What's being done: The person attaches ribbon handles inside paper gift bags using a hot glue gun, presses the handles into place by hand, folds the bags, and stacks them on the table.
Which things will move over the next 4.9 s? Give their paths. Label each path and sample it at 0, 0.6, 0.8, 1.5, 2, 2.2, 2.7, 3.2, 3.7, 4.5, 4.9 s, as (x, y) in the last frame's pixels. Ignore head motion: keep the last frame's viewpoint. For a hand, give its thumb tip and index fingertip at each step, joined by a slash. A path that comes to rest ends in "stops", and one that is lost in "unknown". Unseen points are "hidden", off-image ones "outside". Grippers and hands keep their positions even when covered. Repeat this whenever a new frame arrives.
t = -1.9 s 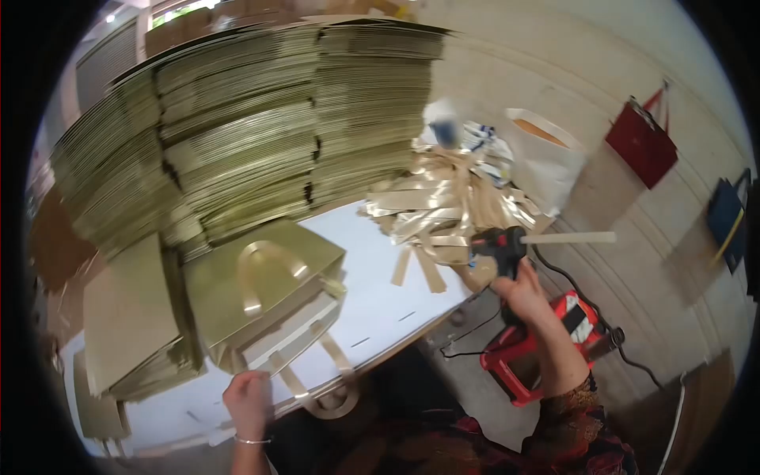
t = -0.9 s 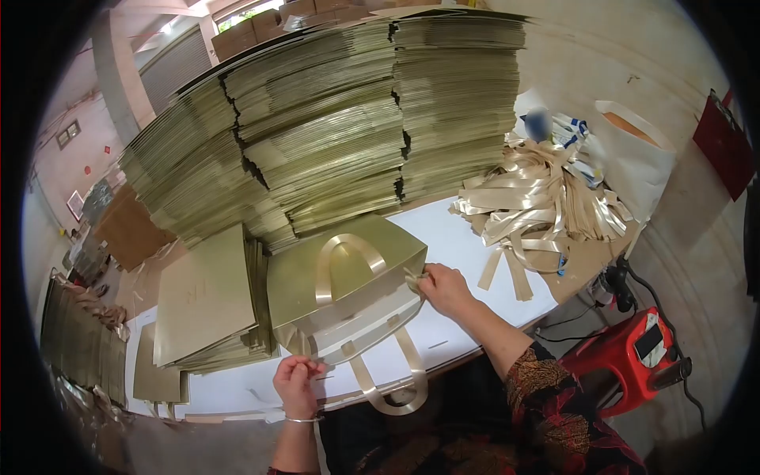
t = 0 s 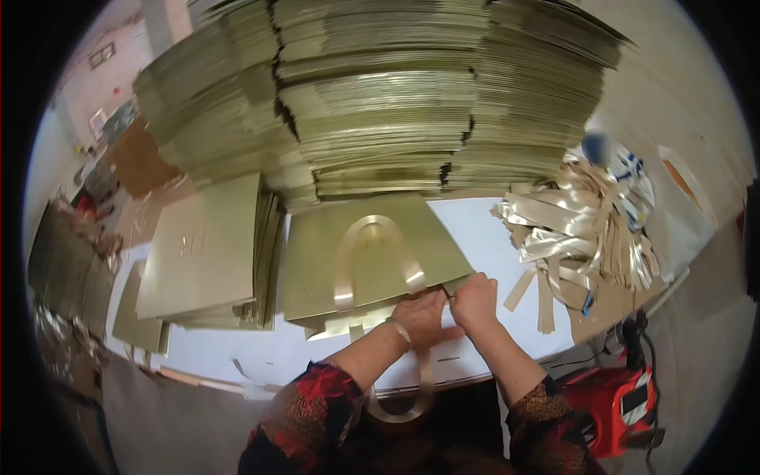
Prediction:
gold paper bag with ribbon handles: (370, 264) (376, 297) (382, 315) (379, 323) (379, 329) (379, 328) (364, 338) (260, 307) (98, 316) (139, 309) (131, 304)
gold paper bag without handles: (202, 247) (202, 247) (202, 247) (202, 247) (202, 247) (202, 247) (202, 247) (202, 247) (202, 247) (213, 245) (270, 257)
left hand: (453, 326)/(444, 284) (372, 399)/(368, 360) (449, 419)/(444, 371) (303, 437)/(284, 412) (321, 374)/(291, 340) (266, 433)/(264, 408) (307, 403)/(310, 395) (203, 419)/(187, 395) (121, 385)/(114, 375) (140, 340)/(139, 344) (118, 330)/(96, 319)
right hand: (453, 291)/(457, 288) (470, 345)/(469, 336) (477, 362)/(477, 354) (474, 368)/(474, 356) (477, 371)/(477, 361) (477, 370)/(478, 361) (494, 346)/(487, 347) (388, 403)/(386, 375) (155, 391)/(147, 373) (239, 311)/(227, 295) (326, 327)/(322, 321)

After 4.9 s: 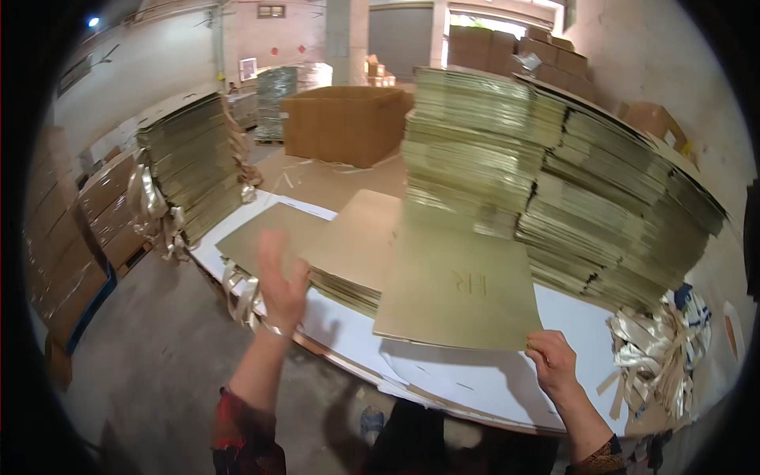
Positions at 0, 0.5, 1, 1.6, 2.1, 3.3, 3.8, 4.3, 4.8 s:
gold paper bag without handles: (458, 285) (513, 357) (499, 343) (486, 335) (497, 319) (514, 297) (511, 304) (508, 325) (510, 326)
champagne satin ribbon strip: (617, 400) (617, 400) (617, 400) (617, 400) (617, 400) (617, 400) (618, 395) (618, 389) (619, 383)
left hand: (303, 264)/(282, 237) (497, 414)/(503, 392) (550, 429)/(557, 419) (514, 361)/(516, 351) (536, 384)/(540, 359) (548, 343)/(543, 341) (545, 351)/(541, 347) (528, 373)/(523, 363) (533, 384)/(526, 360)
right hand: (528, 352)/(531, 346) (560, 422)/(566, 417) (555, 399)/(551, 394) (543, 383)/(540, 386) (577, 345)/(577, 344) (608, 377)/(610, 366) (608, 389)/(610, 387) (620, 383)/(621, 379) (610, 391)/(612, 382)

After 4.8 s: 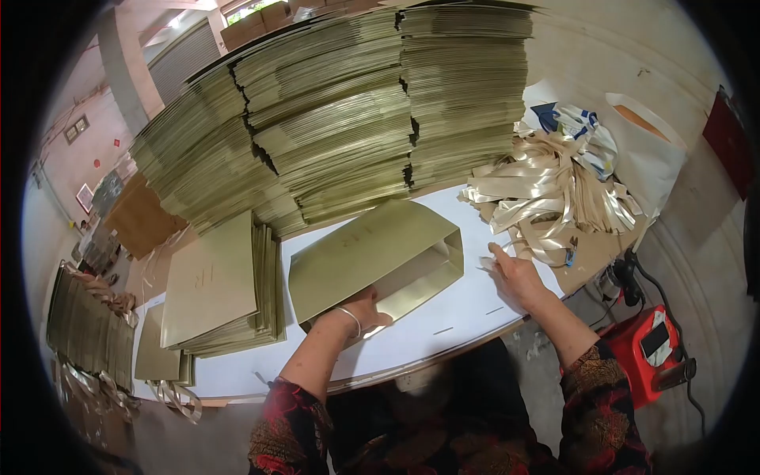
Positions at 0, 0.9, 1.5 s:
champagne satin ribbon strip: (492, 264) (392, 346) (385, 347)
champagne satin ribbon strip: (511, 252) (457, 304) (457, 304)
right hand: (498, 270)/(492, 261) (390, 334)/(394, 344) (382, 339)/(387, 349)

